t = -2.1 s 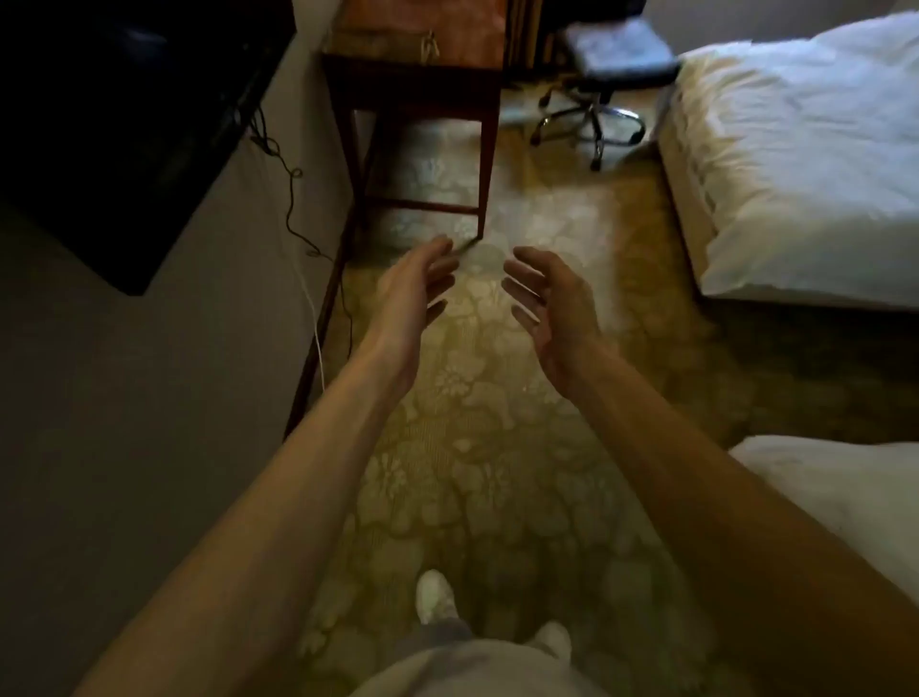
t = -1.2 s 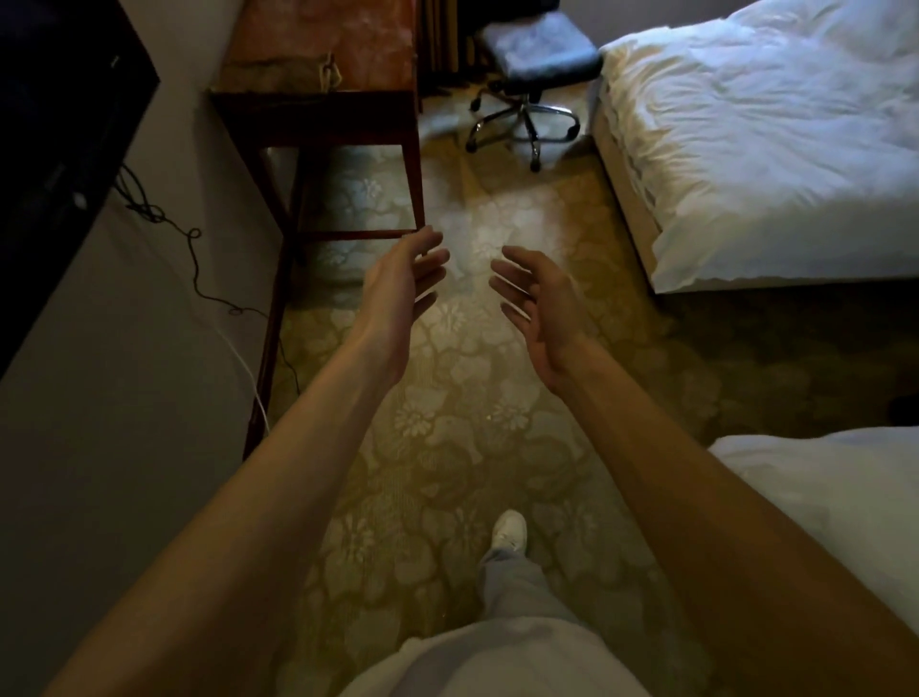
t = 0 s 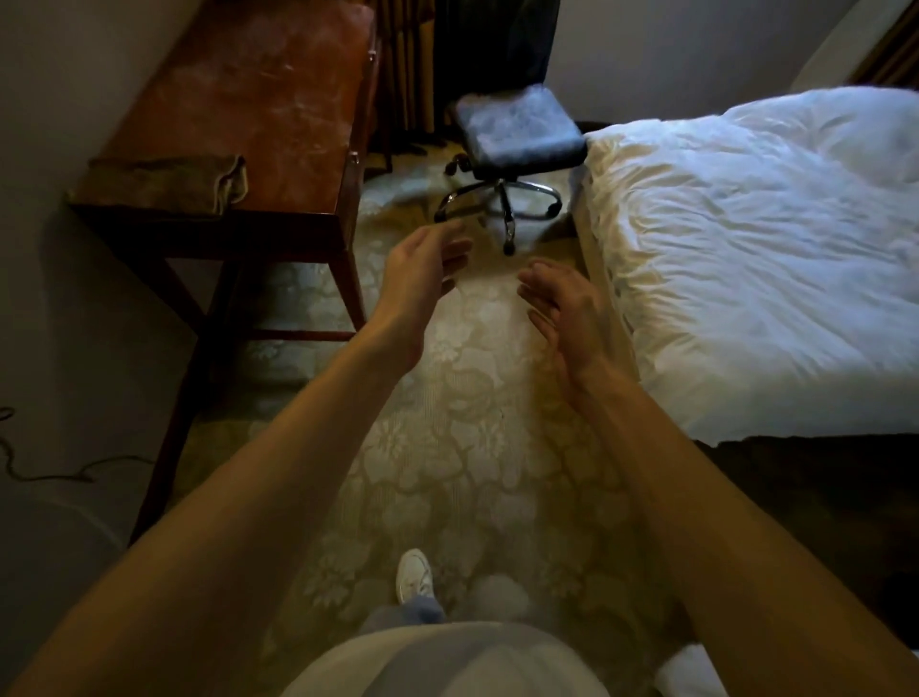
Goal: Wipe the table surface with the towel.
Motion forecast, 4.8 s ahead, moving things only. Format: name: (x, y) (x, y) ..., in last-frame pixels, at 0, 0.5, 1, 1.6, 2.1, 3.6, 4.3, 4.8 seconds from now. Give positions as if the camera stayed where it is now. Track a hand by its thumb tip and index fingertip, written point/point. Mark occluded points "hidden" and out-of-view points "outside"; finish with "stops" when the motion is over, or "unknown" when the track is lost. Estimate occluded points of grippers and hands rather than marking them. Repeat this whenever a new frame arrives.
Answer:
left hand: (452, 227)/(471, 230) (539, 101)/(547, 110) (505, 34)/(513, 42) outside outside/(225, 4) (211, 171)/(184, 181) (146, 169)/(132, 162) (129, 147)/(111, 142)
right hand: (534, 270)/(524, 264) (587, 137)/(573, 144) (554, 62)/(537, 73) outside (263, 12)/(257, 20) (203, 154)/(174, 149) (174, 194)/(154, 189) (165, 173)/(141, 169)

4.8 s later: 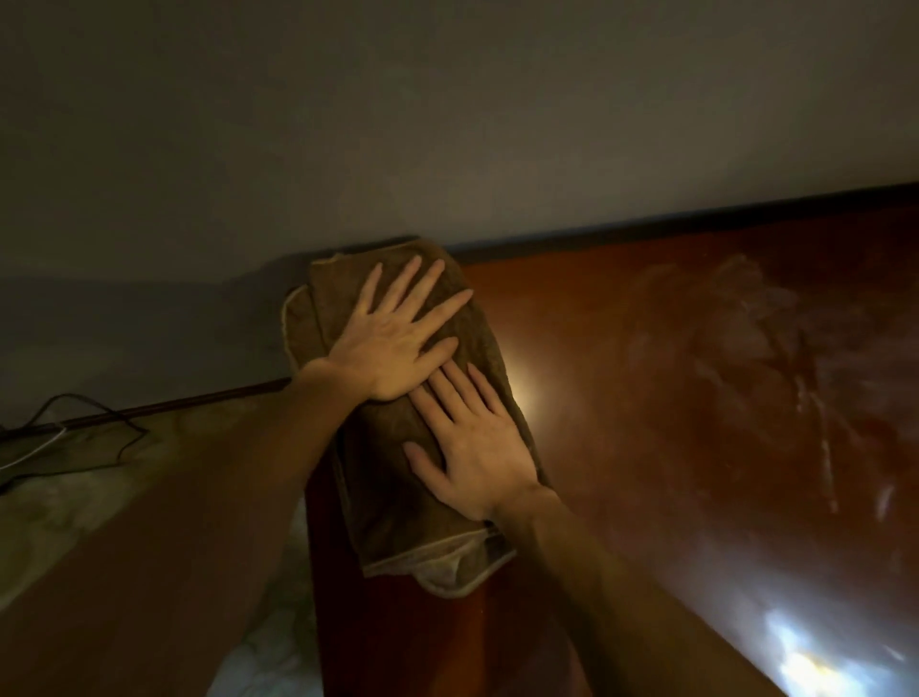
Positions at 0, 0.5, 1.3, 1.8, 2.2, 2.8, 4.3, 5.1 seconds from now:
brown towel: (412, 410) (405, 424) (439, 567) outside outside outside (464, 315) (473, 374)
left hand: (452, 337)/(467, 286) (421, 361)/(415, 309) (387, 554)/(350, 490) outside/(375, 624) outside outside/(437, 657) (464, 304)/(417, 250) (474, 357)/(439, 298)
right hand: (406, 437)/(413, 373) (420, 464)/(403, 399) (427, 584)/(424, 503) outside/(459, 639) outside outside/(520, 682) (506, 318)/(479, 256) (500, 380)/(506, 313)

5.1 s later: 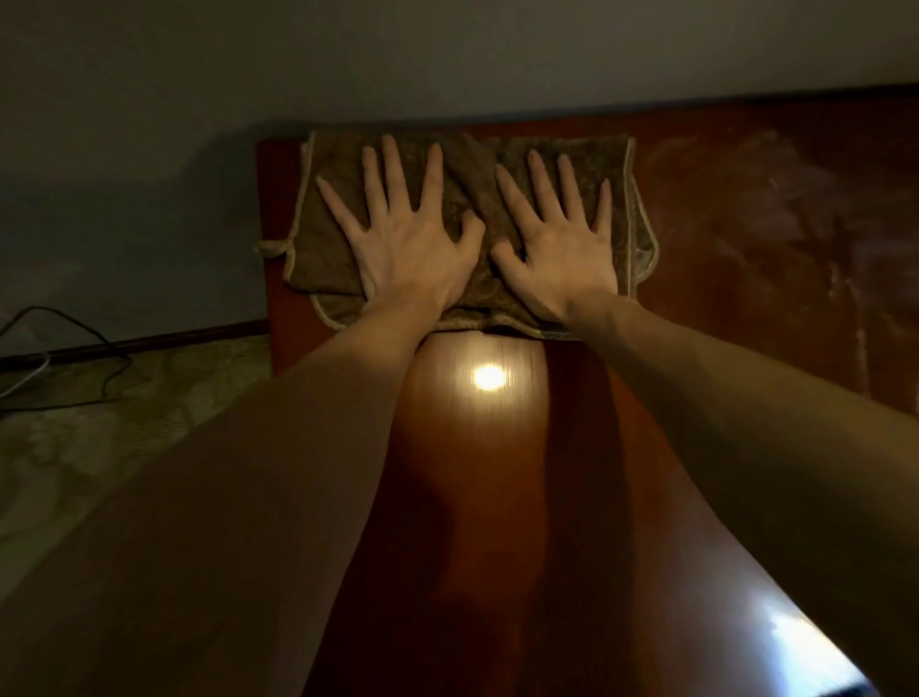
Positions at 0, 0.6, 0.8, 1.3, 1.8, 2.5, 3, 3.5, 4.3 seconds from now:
brown towel: (467, 234) (547, 560) (584, 642) (625, 658) (636, 524) (627, 319) (625, 213) (619, 166) (663, 285)
left hand: (468, 212)/(430, 148) (563, 541)/(512, 459) (600, 631)/(548, 543) (632, 655)/(578, 565) (644, 510)/(590, 425) (637, 298)/(584, 232) (632, 195)/(579, 138) (633, 132)/(578, 80) (672, 272)/(624, 209)
right hand: (497, 239)/(505, 169) (585, 582)/(592, 489) (632, 662)/(641, 569) (676, 671)/(683, 575) (683, 525)/(687, 440) (677, 307)/(673, 237) (669, 199)/(662, 135) (664, 141)/(656, 86) (707, 292)/(701, 224)

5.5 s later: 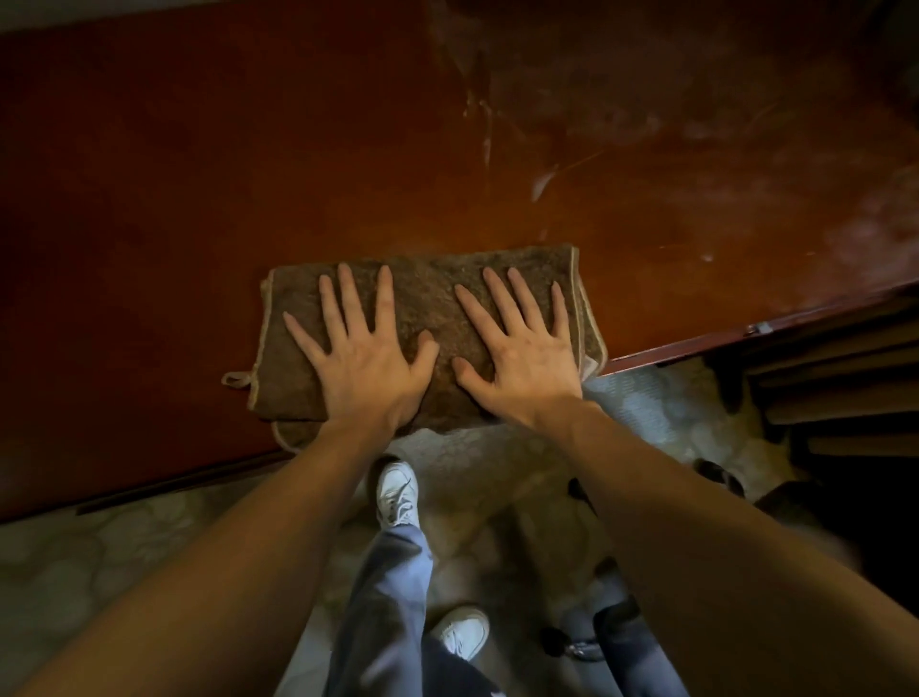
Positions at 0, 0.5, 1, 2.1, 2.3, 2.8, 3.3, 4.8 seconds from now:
brown towel: (427, 345) (435, 258) (427, 165) (414, 17) (413, 16) (425, 25) (468, 162) (549, 180)
left hand: (427, 332)/(377, 270) (437, 241)/(382, 188) (431, 138)/(376, 101) outside outside (436, 3)/outside (485, 145)/(447, 95) (565, 159)/(526, 111)
right hand: (456, 355)/(466, 285) (462, 261)/(462, 193) (456, 159)/(449, 102) outside outside (446, 19)/outside (493, 166)/(498, 111) (573, 179)/(571, 130)

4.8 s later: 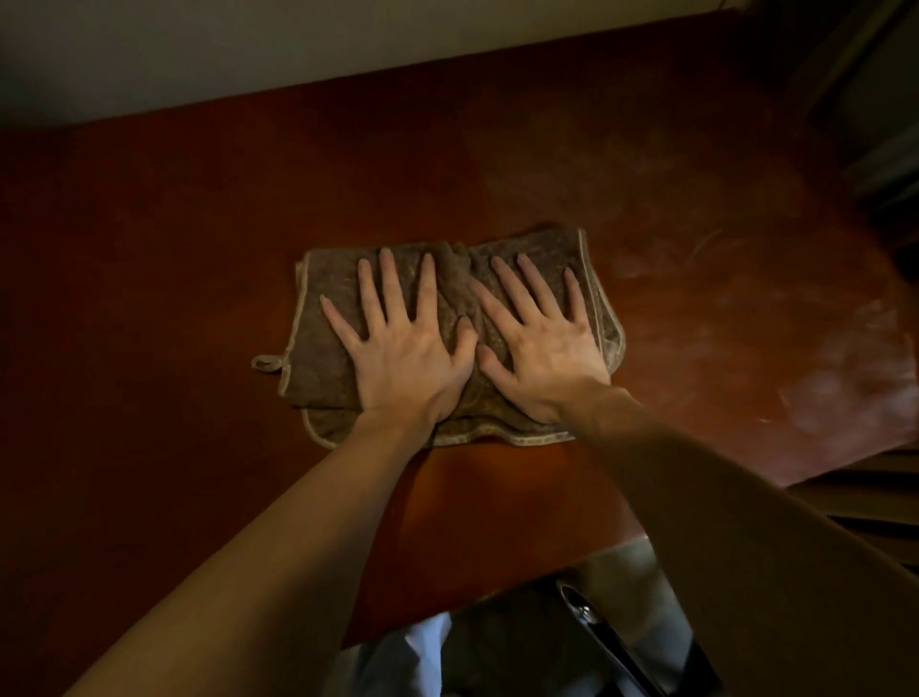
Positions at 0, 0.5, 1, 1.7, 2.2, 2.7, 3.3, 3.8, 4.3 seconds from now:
brown towel: (451, 339) (449, 205) (440, 130) (435, 104) (441, 136) (485, 290) (537, 450) (539, 441) (534, 296)
left hand: (466, 319)/(422, 257) (461, 183)/(421, 131) (451, 103)/(419, 59) (445, 77)/(411, 42) (455, 123)/(418, 75) (504, 276)/(464, 211) (561, 441)/(513, 359) (553, 401)/(502, 342) (544, 258)/(489, 215)
right hand: (477, 343)/(477, 277) (472, 201)/(473, 149) (462, 128)/(465, 78) (456, 93)/(455, 45) (468, 146)/(470, 87) (516, 305)/(526, 235) (573, 468)/(588, 384) (564, 435)/(584, 357) (562, 290)/(564, 223)

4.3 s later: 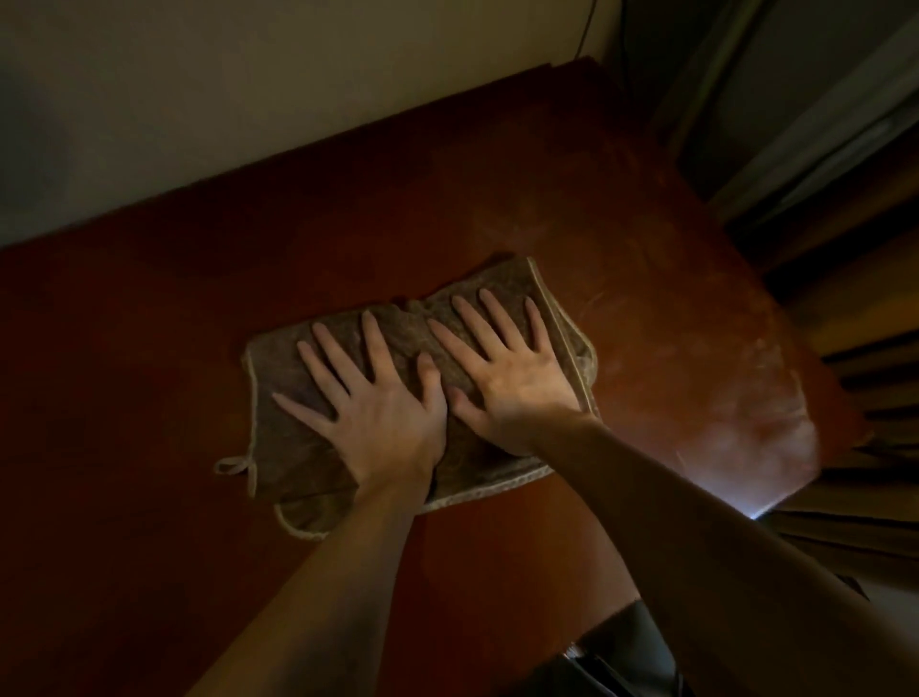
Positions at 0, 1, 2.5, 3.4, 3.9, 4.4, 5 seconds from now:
brown towel: (419, 398) (393, 201) (445, 283) (542, 531) (521, 442) (514, 309) (514, 201)
left hand: (422, 359)/(360, 321) (393, 168)/(341, 141) (457, 261)/(415, 214) (562, 513)/(513, 444) (542, 427)/(490, 360) (537, 287)/(490, 231) (541, 179)/(493, 136)
right hand: (447, 387)/(439, 316) (420, 195)/(402, 140) (470, 297)/(478, 232) (576, 548)/(590, 462) (549, 456)/(551, 376) (541, 316)/(540, 254) (551, 198)/(536, 156)

